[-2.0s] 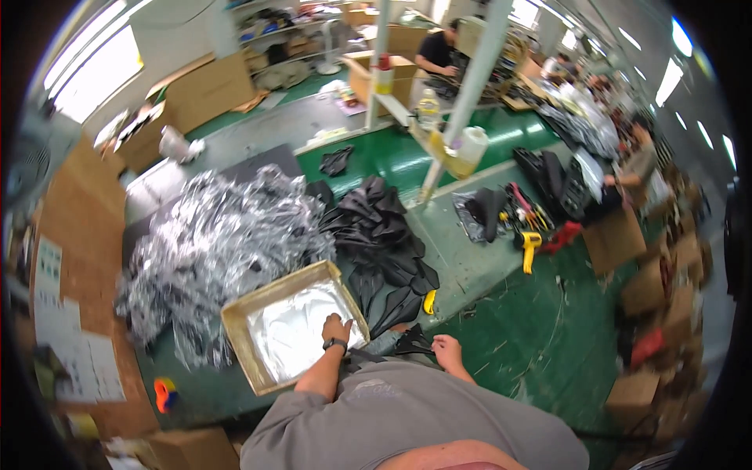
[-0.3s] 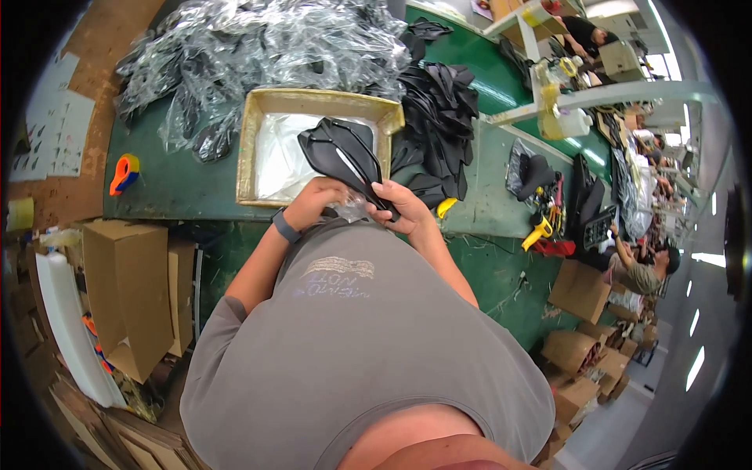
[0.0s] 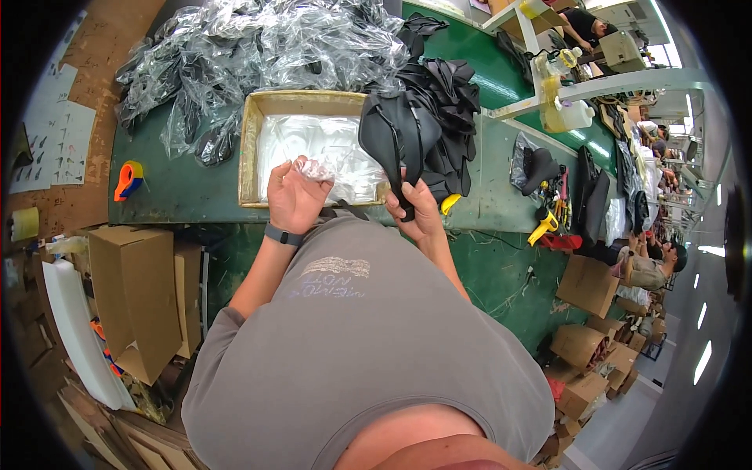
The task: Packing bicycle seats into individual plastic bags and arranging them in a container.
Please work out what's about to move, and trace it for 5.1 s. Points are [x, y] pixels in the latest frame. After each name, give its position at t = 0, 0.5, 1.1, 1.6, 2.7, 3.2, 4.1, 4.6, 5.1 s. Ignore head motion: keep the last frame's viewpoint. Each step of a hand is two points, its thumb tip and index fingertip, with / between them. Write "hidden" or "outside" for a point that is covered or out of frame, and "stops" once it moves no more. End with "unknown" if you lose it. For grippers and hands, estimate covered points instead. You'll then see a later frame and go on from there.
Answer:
black bicycle seat: [398, 143] [389, 164] [235, 80] hidden hidden hidden hidden hidden hidden
clear plastic bag: [335, 174] [390, 166] [239, 81] hidden hidden hidden hidden hidden hidden
black bicycle seat: hidden hidden [407, 138] [409, 153] [445, 200] [404, 145] [412, 170] [435, 177] [452, 190]
left hand: [294, 163]/[303, 162] [397, 205]/[397, 208] [231, 95]/[232, 92] [340, 156]/[340, 146] [292, 153]/[286, 153] [302, 188]/[289, 178] [370, 168]/[366, 143] [302, 153]/[292, 135] [337, 158]/[333, 153]
right hand: [407, 185]/[399, 171] [404, 186]/[413, 167] [411, 161]/[407, 154] [390, 166]/[407, 171] [435, 216]/[435, 216] [403, 192]/[398, 180] [424, 212]/[415, 195] [438, 213]/[433, 195] [454, 216]/[450, 205]

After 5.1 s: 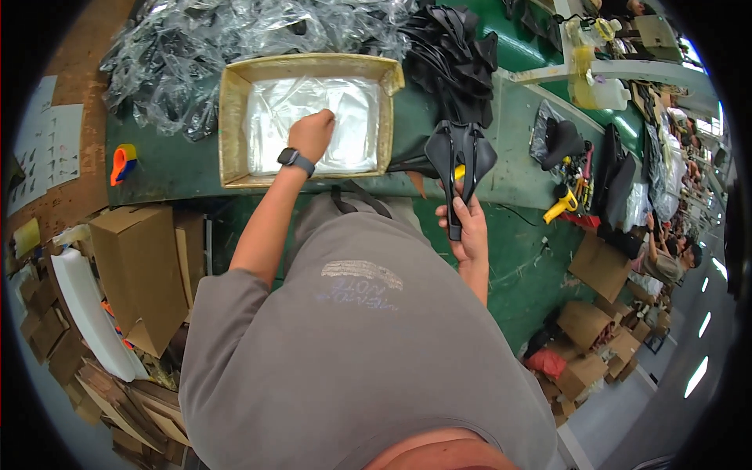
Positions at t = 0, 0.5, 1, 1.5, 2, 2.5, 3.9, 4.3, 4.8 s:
black bicycle seat: [458, 167] [469, 149] [388, 114] [376, 111] [428, 126] [437, 162] [434, 134] [332, 67] hidden
clear plastic bag: hidden hidden [320, 141] [307, 127] [340, 119] [301, 191] [427, 141] [343, 78] hidden
black bicycle seat: [412, 161] [412, 161] [412, 161] [412, 161] [412, 161] [412, 161] [412, 161] [412, 161] [427, 167]
left hand: [329, 121]/[325, 115] [314, 121]/[314, 122] [291, 122]/[297, 112] [335, 171]/[320, 146] [356, 160]/[356, 156] [301, 189]/[306, 187] [413, 224]/[411, 220] [338, 90]/[346, 93] [321, 56]/[325, 57]
right hand: [458, 198]/[455, 183] [467, 179]/[465, 165] [412, 147]/[386, 134] [402, 147]/[376, 128] [430, 176]/[421, 151] [434, 203]/[431, 179] [439, 181]/[454, 158] [396, 139]/[384, 126] [444, 169]/[457, 170]

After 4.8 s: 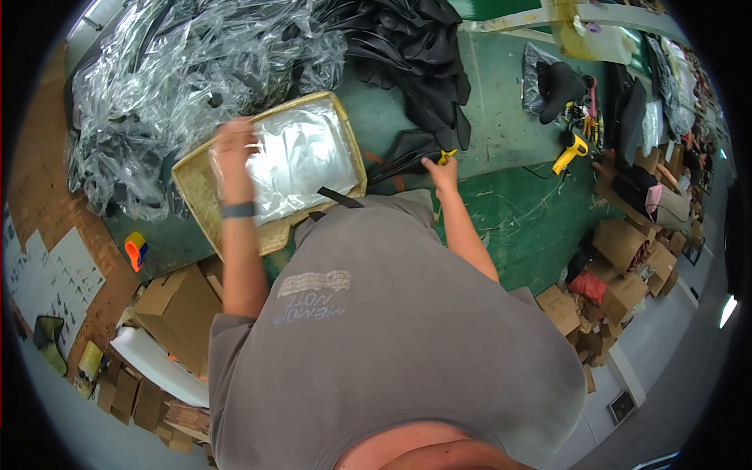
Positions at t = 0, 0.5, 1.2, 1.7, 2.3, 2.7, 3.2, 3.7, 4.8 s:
black bicycle seat: [408, 153] [439, 165] [407, 242] [316, 187] [304, 210] [335, 210] [293, 159] hidden hidden
clear plastic bag: hidden hidden hidden [264, 200] [252, 268] [268, 263] [300, 179] hidden hidden
left hand: [238, 131]/[244, 126] [332, 153]/[326, 153] [316, 166]/[312, 164] [290, 202]/[290, 193] [229, 261]/[237, 260] [278, 282]/[279, 274] [292, 225]/[301, 214] [157, 161]/[154, 153] [301, 174]/[305, 168]
right hand: [424, 156]/[440, 149] [462, 175]/[461, 157] [417, 271]/[412, 241] [334, 231]/[324, 206] [333, 246]/[318, 235] [368, 232]/[355, 212] [322, 221]/[317, 208] [380, 117]/[382, 103] [419, 209]/[428, 193]

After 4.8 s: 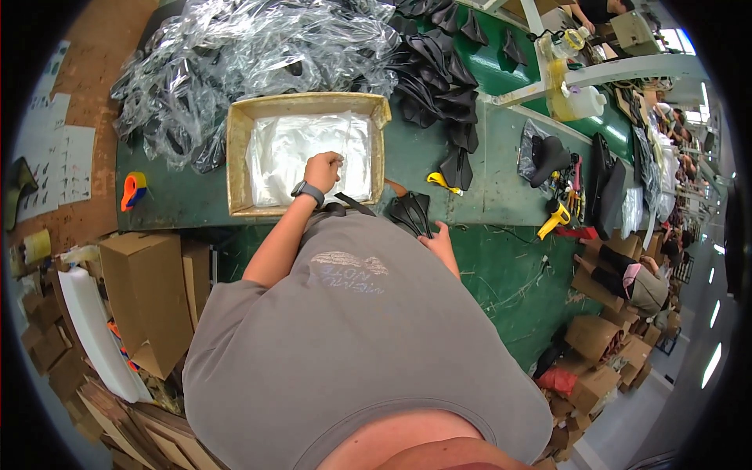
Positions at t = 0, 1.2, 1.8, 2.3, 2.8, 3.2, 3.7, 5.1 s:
black bicycle seat: [411, 215] [378, 167] [397, 184] [320, 89] hidden hidden hidden hidden
clear plastic bag: [317, 153] [328, 219] [392, 164] [326, 103] hidden hidden hidden hidden
black bicycle seat: hidden hidden hidden hidden [410, 93] [433, 180] [409, 186] [366, 200]
clear plastic bag: hidden hidden hidden hidden hidden hidden [311, 161] [337, 185]
left hand: [337, 162]/[341, 160] [332, 221]/[339, 221] [382, 172]/[380, 175] [320, 112]/[322, 108] [347, 117]/[347, 119] [346, 165]/[344, 166] [337, 158]/[341, 163] [333, 173]/[334, 170]
right hand: [426, 230]/[435, 219] [399, 214]/[390, 202] [417, 211]/[417, 194] [401, 141]/[390, 134] [406, 109]/[422, 108] [430, 206]/[440, 203] [417, 211]/[419, 204] [390, 222]/[388, 203]

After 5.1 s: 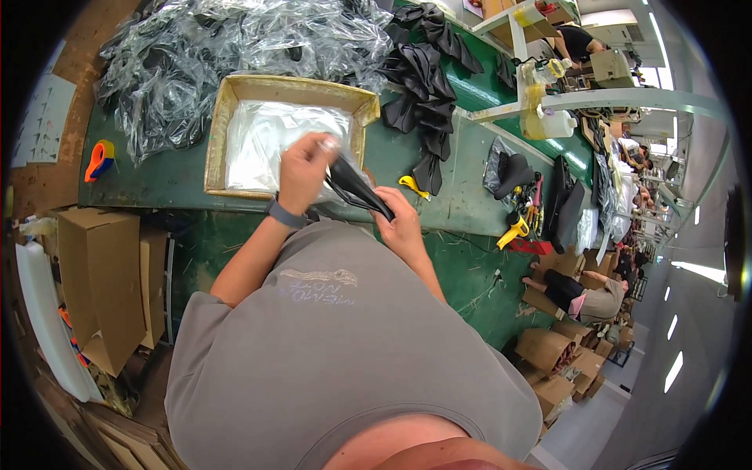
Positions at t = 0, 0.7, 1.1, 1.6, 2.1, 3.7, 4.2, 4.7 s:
black bicycle seat: [356, 186] [263, 37] hidden hidden hidden hidden hidden hidden
clear plastic bag: [335, 164] [267, 36] hidden hidden hidden hidden hidden hidden
black bicycle seat: [399, 113] [399, 113] [400, 113] [436, 174] [399, 206] [360, 182] [385, 122] hidden
clear plastic bag: hidden hidden hidden hidden hidden [356, 159] [380, 134] hidden
left hand: [333, 151]/[333, 149] [243, 60]/[248, 55] [305, 76]/[305, 77] [332, 156]/[325, 154] [320, 146]/[319, 150] [341, 150]/[344, 153] [366, 134]/[359, 136] [275, 25]/[279, 27]
right hand: [377, 210]/[378, 191] [404, 142]/[402, 134] [401, 133]/[408, 109] [458, 165]/[456, 164] [415, 215]/[401, 212] [373, 208]/[382, 171] [390, 153]/[391, 136] [432, 198]/[442, 170]

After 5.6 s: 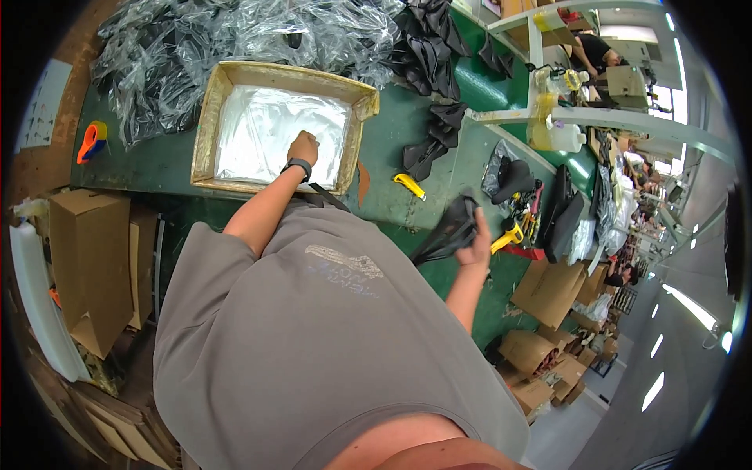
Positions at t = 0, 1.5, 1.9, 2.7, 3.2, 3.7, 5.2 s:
black bicycle seat: [450, 230] [328, 193] [399, 175] hidden hidden hidden hidden
clear plastic bag: hidden [302, 173] [394, 181] hidden hidden hidden hidden
black bicycle seat: [422, 157] [422, 157] [419, 157] [415, 157] [456, 197] [393, 193] [323, 134]
left hand: [311, 137]/[312, 140] [287, 157]/[290, 161] [366, 200]/[369, 199] [334, 94]/[332, 99] [329, 146]/[324, 146] [299, 129]/[302, 133] [336, 170]/[337, 166]
right hand: [480, 210]/[466, 206] [355, 226]/[355, 200] [396, 189]/[394, 179] [413, 176]/[430, 151] [491, 192]/[485, 190] [408, 209]/[393, 192] [348, 204]/[347, 188]

